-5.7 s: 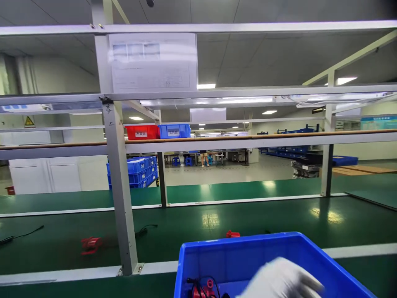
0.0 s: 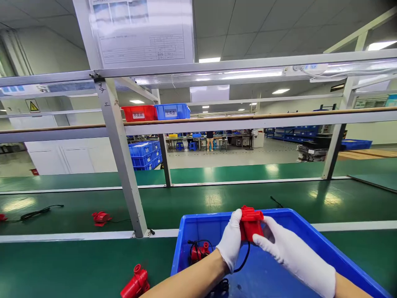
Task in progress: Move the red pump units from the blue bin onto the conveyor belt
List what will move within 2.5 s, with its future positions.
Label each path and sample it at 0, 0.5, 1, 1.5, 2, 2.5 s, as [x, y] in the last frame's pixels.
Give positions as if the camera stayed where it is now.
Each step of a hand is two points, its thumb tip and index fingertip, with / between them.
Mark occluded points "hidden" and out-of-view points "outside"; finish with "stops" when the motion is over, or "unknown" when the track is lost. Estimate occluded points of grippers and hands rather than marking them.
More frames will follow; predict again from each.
red pump with black cord: [251, 225] [254, 228] [262, 231] [256, 245] [253, 227] [257, 223]
left hand: [238, 208]/[252, 215] [235, 205]/[253, 211] [244, 206]/[270, 216] [255, 218]/[268, 225] [243, 210]/[252, 204] [244, 211]/[251, 207]
right hand: [254, 232]/[254, 221] [253, 242]/[258, 219] [271, 245]/[262, 216] [278, 254]/[253, 228] [260, 257]/[268, 255] [270, 234]/[278, 243]

